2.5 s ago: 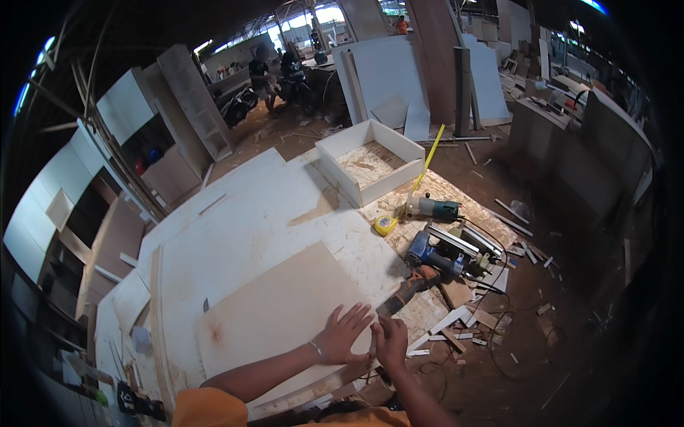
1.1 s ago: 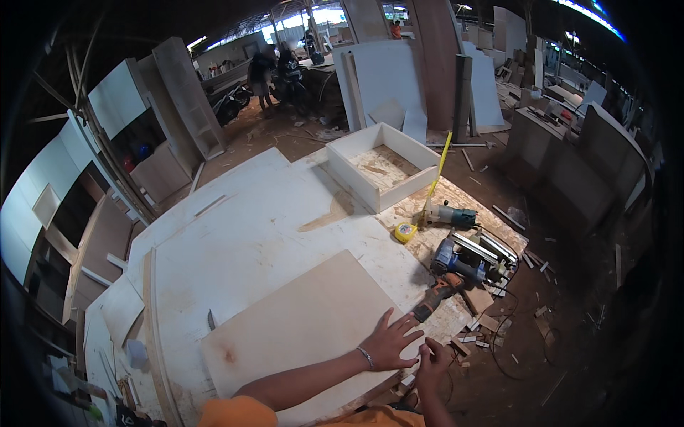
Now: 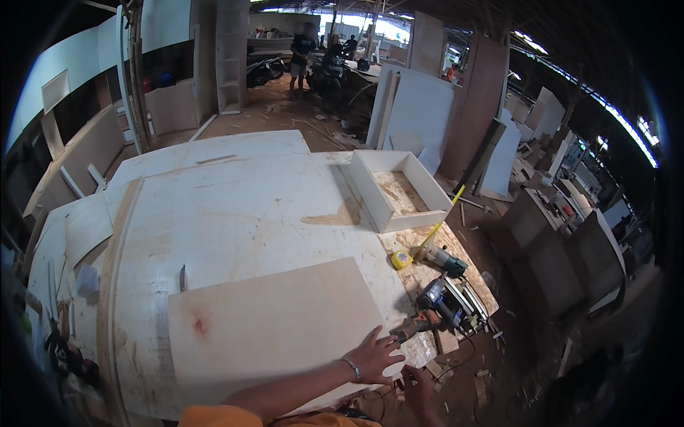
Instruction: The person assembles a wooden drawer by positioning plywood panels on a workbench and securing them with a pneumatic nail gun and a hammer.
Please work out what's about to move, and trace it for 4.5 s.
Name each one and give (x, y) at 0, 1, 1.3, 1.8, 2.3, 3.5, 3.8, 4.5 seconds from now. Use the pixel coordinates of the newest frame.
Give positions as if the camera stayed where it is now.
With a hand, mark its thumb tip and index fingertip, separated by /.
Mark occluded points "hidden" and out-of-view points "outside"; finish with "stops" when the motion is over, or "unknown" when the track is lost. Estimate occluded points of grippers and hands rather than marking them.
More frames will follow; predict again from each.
blue pneumatic nail gun: (438, 300) (438, 300) (438, 300) (438, 300) (438, 300) (438, 300) (429, 298) (476, 339)
drawer box with plywood bottom panel: (276, 329) (309, 327) (306, 329) (305, 325) (310, 326) (320, 327) (321, 326) (316, 339)
left hand: (391, 381)/(401, 358) (383, 378)/(388, 363) (383, 377)/(387, 363) (385, 377)/(391, 364) (385, 377)/(391, 364) (380, 376)/(388, 366) (383, 377)/(389, 369) (390, 375)/(397, 363)
right hand: (403, 375)/(406, 370) (392, 374)/(394, 369) (390, 374)/(392, 369) (392, 376)/(394, 370) (392, 375)/(394, 370) (442, 340)/(447, 338) (430, 316)/(438, 305) (467, 357)/(467, 352)

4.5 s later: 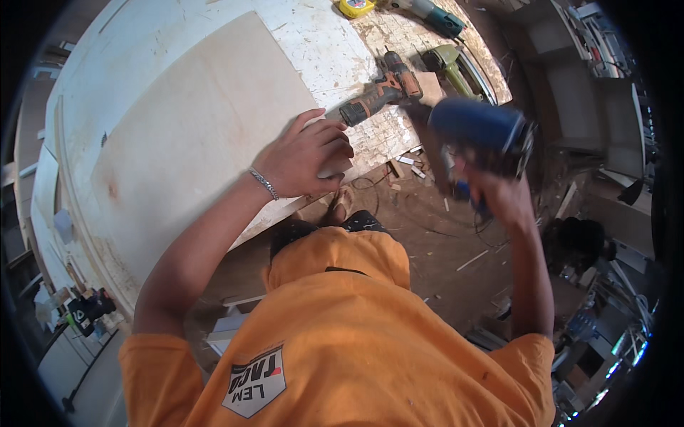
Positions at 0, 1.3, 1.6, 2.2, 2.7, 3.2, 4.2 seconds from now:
blue pneumatic nail gun: (478, 133) (410, 163) (437, 203) (414, 210) (418, 225) (373, 216) (308, 225)
drawer box with plywood bottom panel: (208, 139) (196, 148) (199, 140) (194, 151) (221, 146) (199, 155) (190, 165)
left hand: (337, 174)/(345, 155) (345, 175)/(353, 136) (336, 176)/(346, 159) (274, 205)/(282, 189) (266, 207)/(273, 190) (276, 212)/(282, 198) (276, 211)/(269, 186)
right hand: (460, 164)/(462, 154) (418, 195)/(423, 169) (435, 229)/(438, 210) (397, 229)/(401, 214) (398, 239)/(400, 234) (364, 231)/(377, 214) (322, 246)/(334, 229)

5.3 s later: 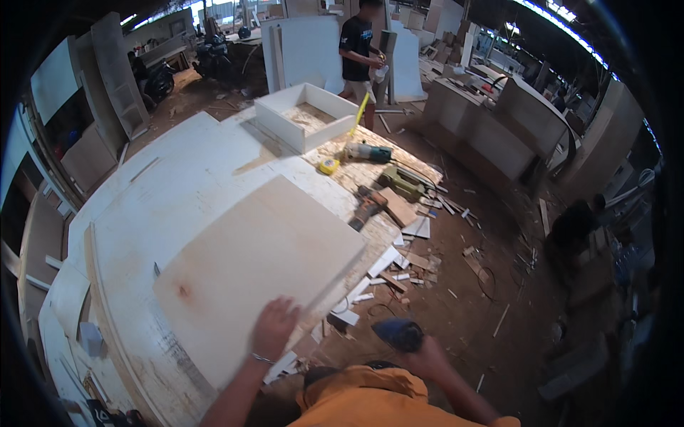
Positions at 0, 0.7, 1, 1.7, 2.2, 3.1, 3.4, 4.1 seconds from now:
blue pneumatic nail gun: (399, 334) (449, 361) (416, 340) (364, 285) (351, 304) (347, 368) (370, 400) outside
drawer box with plywood bottom panel: (256, 267) (270, 277) (268, 272) (256, 272) (258, 275) (281, 248) (303, 257) (317, 253)
left hand: (293, 321)/(299, 307) (278, 324)/(278, 312) (279, 329)/(281, 315) (287, 335)/(288, 321) (288, 336)/(289, 320) (288, 333)/(286, 319) (281, 326)/(283, 312) (269, 323)/(268, 302)
right hand: (396, 353)/(406, 349) (439, 374)/(442, 371) (407, 357)/(412, 346) (356, 299)/(363, 290) (343, 320)/(350, 314) (339, 387)/(352, 375) (363, 417)/(374, 404) outside

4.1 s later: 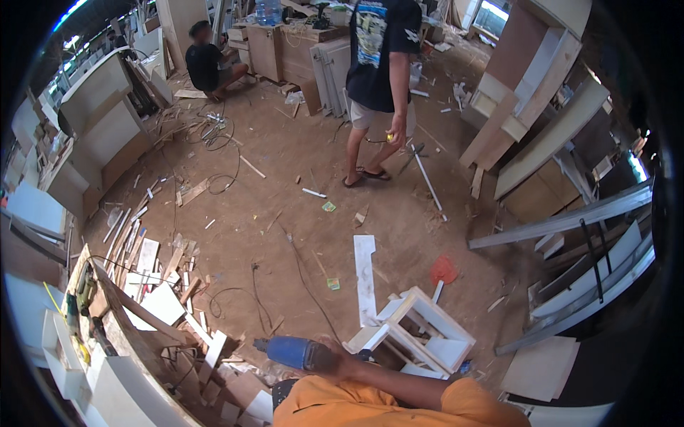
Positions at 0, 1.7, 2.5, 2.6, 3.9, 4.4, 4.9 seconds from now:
blue pneumatic nail gun: (297, 353) (308, 334) (273, 348) (270, 351) (192, 415) (189, 406) (190, 414)
drawer box with plywood bottom panel: (120, 404) outside outside outside outside outside outside
right hand: (300, 370)/(299, 358) (323, 360)/(318, 353) (283, 369)/(285, 356) (280, 373)/(281, 358) outside/(200, 416) (200, 419)/(196, 406) (201, 423)/(197, 413)

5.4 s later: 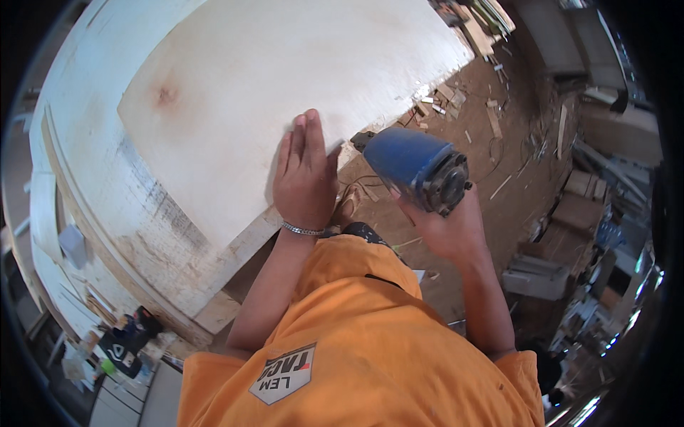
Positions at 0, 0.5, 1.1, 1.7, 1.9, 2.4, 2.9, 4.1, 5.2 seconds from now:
blue pneumatic nail gun: (415, 167) (402, 149) (428, 143) (442, 128) (441, 132) (419, 122) (410, 121) (329, 205) (388, 165)
drawer box with plywood bottom panel: (273, 91) (257, 105) (264, 100) (271, 91) (276, 79) (282, 50) (281, 54) (233, 96) (253, 78)
left hand: (338, 144)/(316, 113) (342, 148)/(317, 113) (335, 150)/(320, 120) (329, 150)/(323, 128) (332, 155)/(331, 144) (286, 191)/(291, 169) (270, 197)/(276, 185) (260, 161)/(259, 131) (257, 164)/(255, 136)
right hand: (399, 197)/(406, 181) (386, 177)/(395, 159) (408, 168)/(419, 159) (429, 150)/(435, 140) (426, 154)/(429, 143) (409, 144)/(419, 140) (403, 144)/(411, 143) (317, 234)/(327, 206) (375, 188)/(386, 169)

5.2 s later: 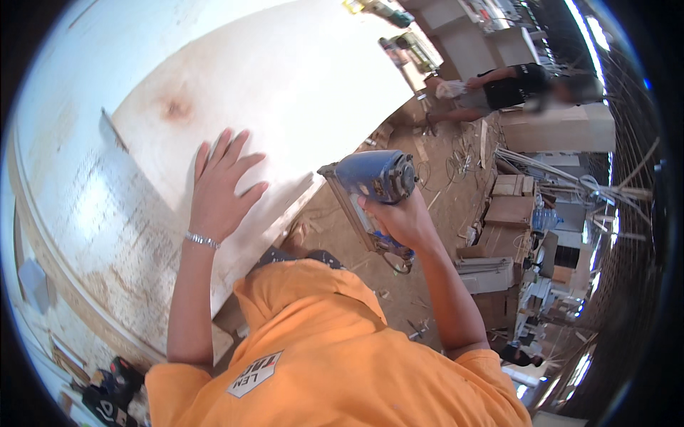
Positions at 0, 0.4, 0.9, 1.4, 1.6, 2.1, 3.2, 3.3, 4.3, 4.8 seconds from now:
blue pneumatic nail gun: (372, 178) (427, 88) (424, 124) (394, 202) (320, 235) (388, 239) (392, 273) (393, 273) outside (473, 236)
drawer box with plywood bottom panel: (262, 107) (275, 93) (287, 87) (308, 66) (293, 63) (292, 61) (363, 77) (363, 79) (301, 63) (349, 76)
left hand: (260, 184)/(258, 159) (297, 243)/(280, 228) (222, 181)/(226, 180) (194, 82)/(184, 106) (187, 79)/(174, 109) (191, 90)/(191, 75) (363, 160)/(367, 153) (361, 164)/(362, 157) (349, 159)/(350, 153) (364, 150)/(378, 142)
right hand: (366, 195)/(368, 182) (420, 101)/(428, 104) (416, 137)/(417, 134) (384, 219)/(386, 201) (332, 262)/(329, 239) (376, 254)/(381, 237) (383, 273)/(388, 270) (385, 273)/(392, 270) (490, 21)/(489, 7) (462, 238)/(464, 237)

